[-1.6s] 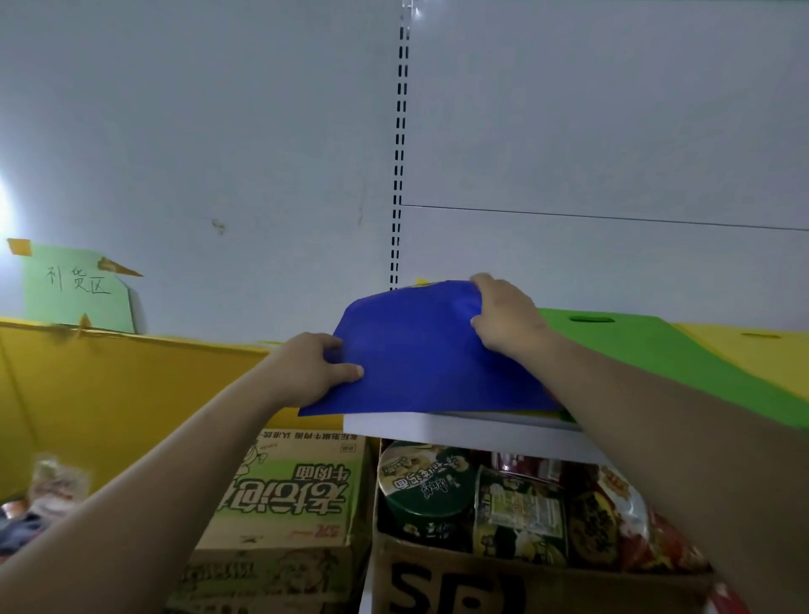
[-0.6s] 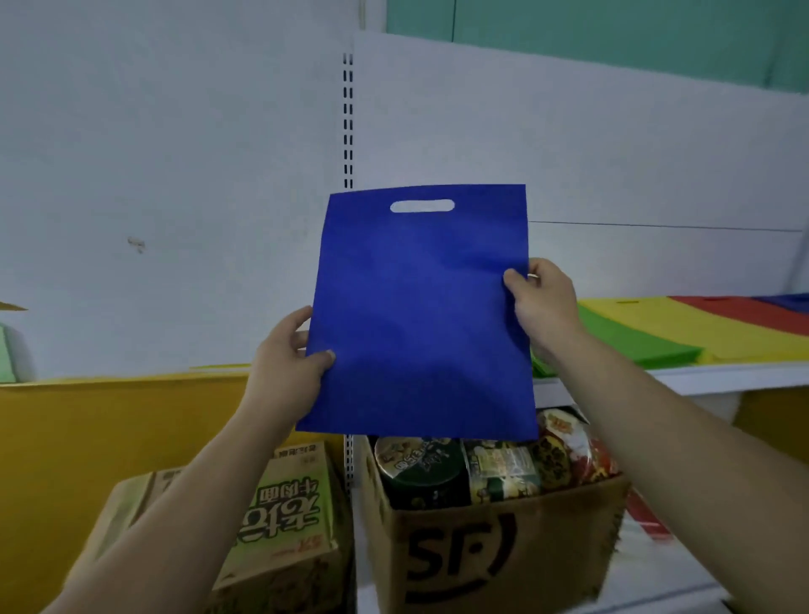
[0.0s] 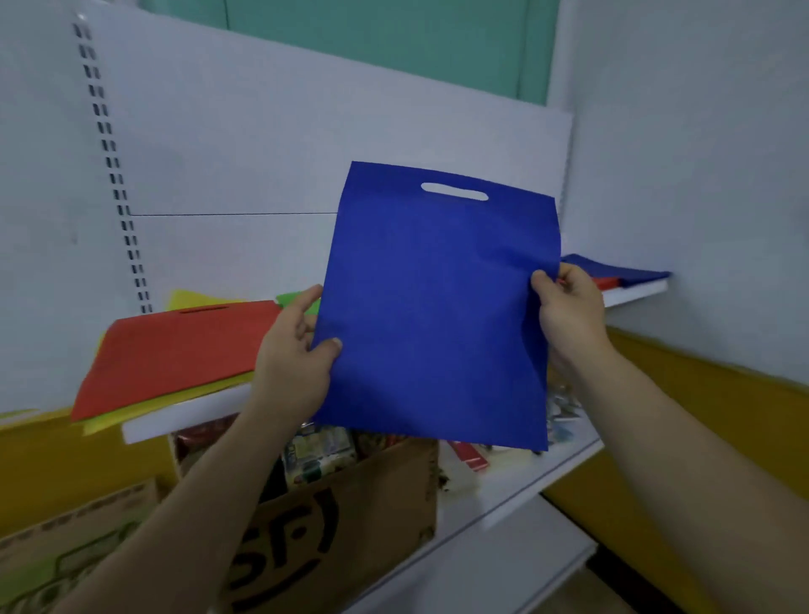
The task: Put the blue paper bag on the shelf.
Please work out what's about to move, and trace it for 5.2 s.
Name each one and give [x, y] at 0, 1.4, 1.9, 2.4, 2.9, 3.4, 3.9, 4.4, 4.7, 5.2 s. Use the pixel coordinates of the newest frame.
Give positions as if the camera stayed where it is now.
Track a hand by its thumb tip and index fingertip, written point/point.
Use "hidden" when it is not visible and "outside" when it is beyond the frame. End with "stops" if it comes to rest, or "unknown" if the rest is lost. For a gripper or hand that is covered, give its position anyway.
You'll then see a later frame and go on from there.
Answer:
blue bag with cut-out handle: [439, 306] [679, 276] [648, 262] [630, 252] [618, 255] [613, 275] [613, 273] [607, 271] stops
left hand: [334, 335]/[323, 283] [609, 286]/[603, 259] [597, 269]/[590, 246] [597, 262]/[588, 241] [597, 254]/[585, 237] [615, 272]/[590, 270] [644, 279]/[603, 274] [640, 282]/[602, 275] [637, 284]/[600, 275] [627, 274]/[594, 265]
right hand: [538, 267]/[534, 268] [767, 256]/[761, 254] [703, 244]/[699, 241] [663, 230]/[658, 229] [638, 227]/[636, 229] [615, 260]/[612, 252] [606, 268]/[601, 271] [597, 268]/[591, 268] [596, 269]/[591, 269] [591, 263]/[583, 260]

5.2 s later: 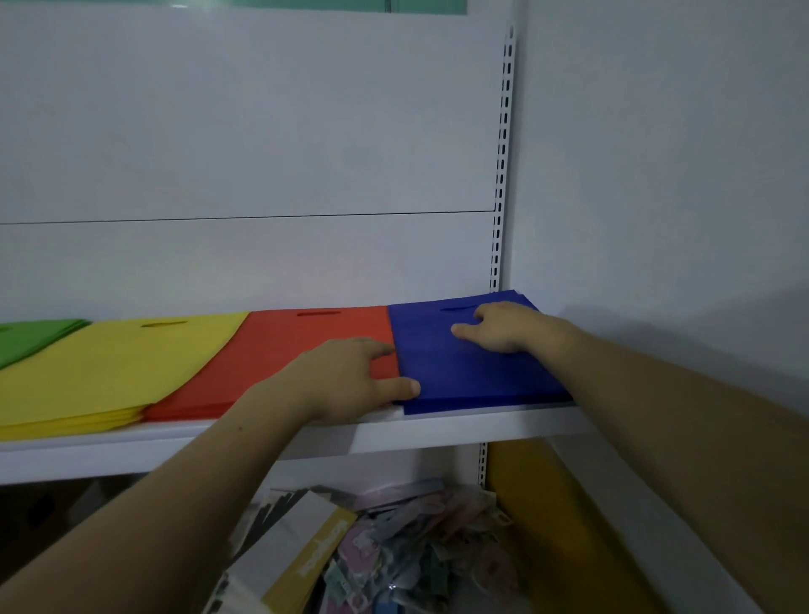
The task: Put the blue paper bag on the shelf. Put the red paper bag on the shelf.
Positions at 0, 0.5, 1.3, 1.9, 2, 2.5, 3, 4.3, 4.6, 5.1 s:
left hand: [421, 380]/[396, 339] [13, 416]/[28, 353] outside outside outside outside outside outside outside outside
right hand: [452, 325]/[477, 313] [155, 328]/[218, 308] outside outside outside outside outside outside unknown

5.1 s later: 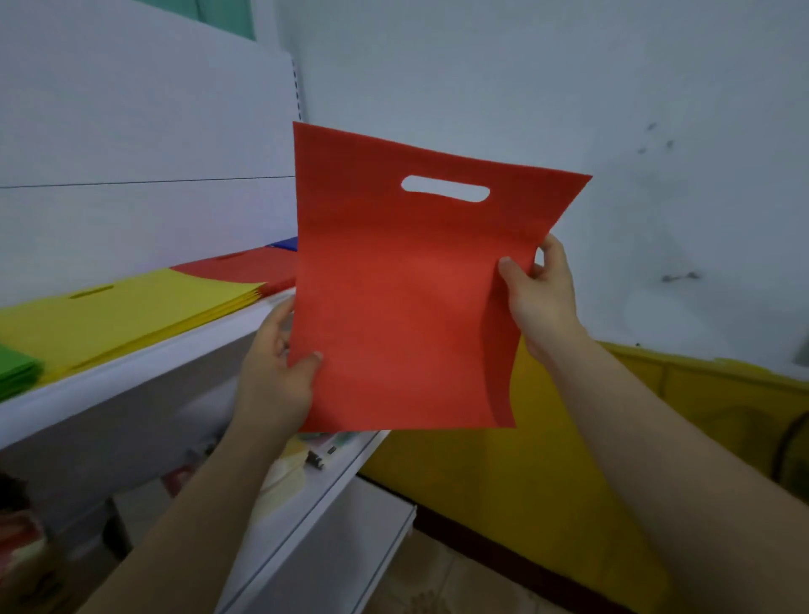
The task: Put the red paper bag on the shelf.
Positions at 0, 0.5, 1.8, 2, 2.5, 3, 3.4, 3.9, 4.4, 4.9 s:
red bag with cut-out handle: [411, 289] [428, 280] [301, 251] [289, 254] [286, 265] [280, 265] [265, 263] stops
left hand: [318, 349]/[306, 290] [368, 291]/[364, 253] [268, 254]/[238, 223] [270, 255]/[239, 238] [305, 277]/[264, 263] [297, 282]/[260, 271] [293, 271]/[255, 261] [275, 273]/[231, 259] [106, 348]/[4, 322] unknown
right hand: [505, 257]/[519, 227] [485, 222]/[488, 228] [320, 199]/[321, 198] [300, 206]/[302, 205] [286, 257]/[281, 254] [281, 260]/[276, 260] [271, 251]/[264, 245] [226, 255]/[210, 244] [17, 302]/outside outside

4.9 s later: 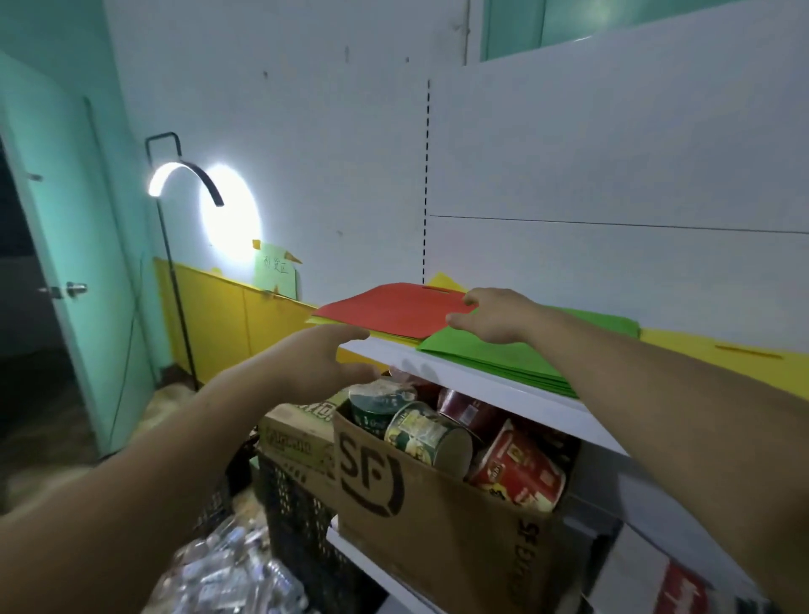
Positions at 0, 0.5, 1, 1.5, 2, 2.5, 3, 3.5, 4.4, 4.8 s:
red bag with cut-out handle: [394, 310] [394, 310] [394, 310] [394, 311] [362, 272] [332, 262] [383, 315] outside hidden hidden
left hand: [382, 369]/[371, 326] [363, 308]/[357, 287] [368, 301]/[371, 286] [368, 310]/[367, 303] [351, 290]/[349, 268] [322, 275]/[322, 240] [367, 310]/[353, 259] [602, 544]/[648, 440] unknown
right hand: [443, 314]/[462, 296] [422, 292]/[443, 285] [432, 299]/[463, 299] [437, 308]/[462, 305] [418, 248]/[425, 246] [417, 260]/[428, 242] [488, 347]/[557, 339] unknown

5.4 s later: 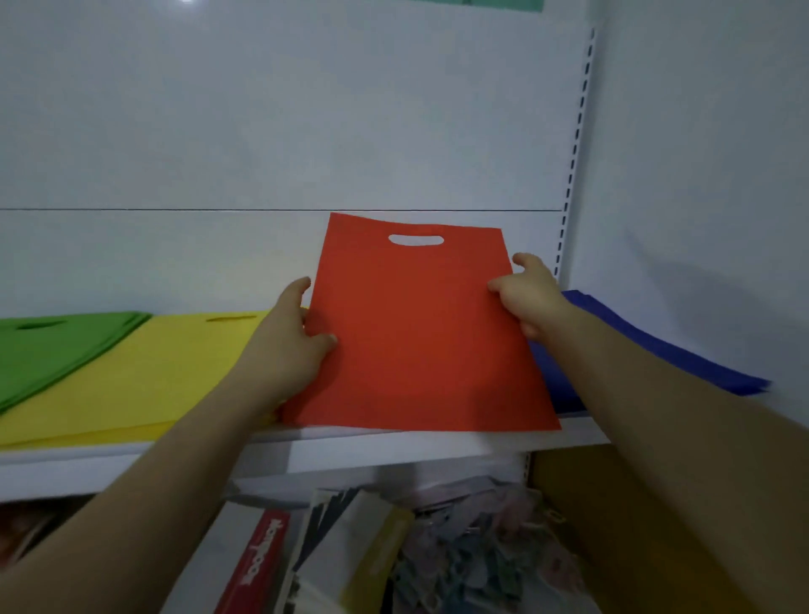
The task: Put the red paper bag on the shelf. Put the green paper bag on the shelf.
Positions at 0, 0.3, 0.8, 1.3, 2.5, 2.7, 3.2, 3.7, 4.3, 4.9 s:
red bag with cut-out handle: [417, 329] [406, 349] [408, 356] [409, 351] [381, 337] stops
left hand: [334, 331]/[313, 273] [335, 347]/[312, 308] [370, 413]/[362, 364] [374, 398]/[353, 357] outside outside outside outside outside outside
right hand: [493, 285]/[514, 256] [464, 311]/[473, 284] [425, 341]/[438, 329] [424, 344]/[438, 335] [109, 332]/[161, 305] outside outside outside outside outside

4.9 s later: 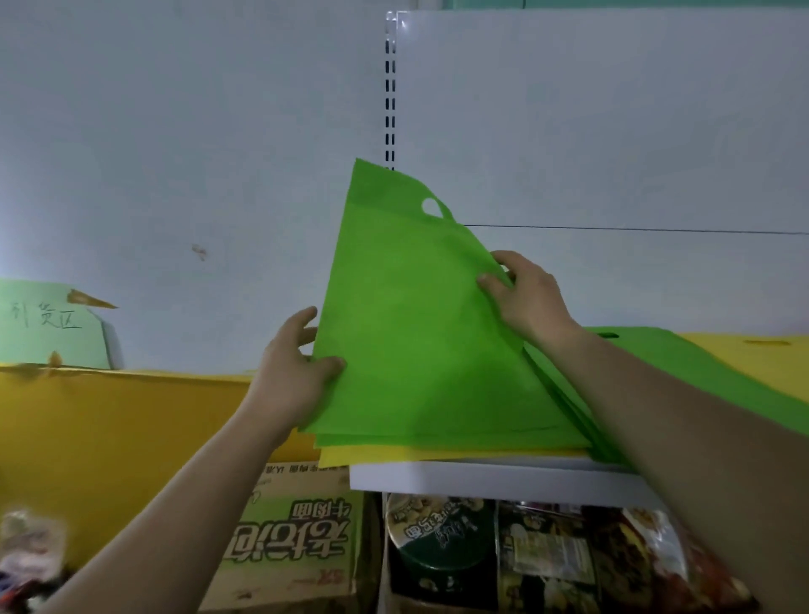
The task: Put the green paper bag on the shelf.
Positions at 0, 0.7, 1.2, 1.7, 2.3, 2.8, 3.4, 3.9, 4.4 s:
green bag with cut-out handle: [417, 323] [450, 305] [787, 352] [807, 346] [744, 392] [747, 394] [754, 397] [679, 390] [679, 390]
left hand: [339, 357]/[319, 301] [339, 337]/[338, 275] [579, 374]/[569, 300] [623, 353]/[616, 289] [703, 427]/[629, 374] [693, 454]/[605, 390] [681, 451]/[607, 393] [500, 414]/[459, 371] [388, 399]/[364, 364]
right hand: [480, 273]/[482, 256] [567, 253]/[591, 204] outside outside [697, 340]/[698, 309] [663, 370]/[649, 349] [661, 379]/[642, 355] [533, 351]/[535, 325] [475, 360]/[495, 334]

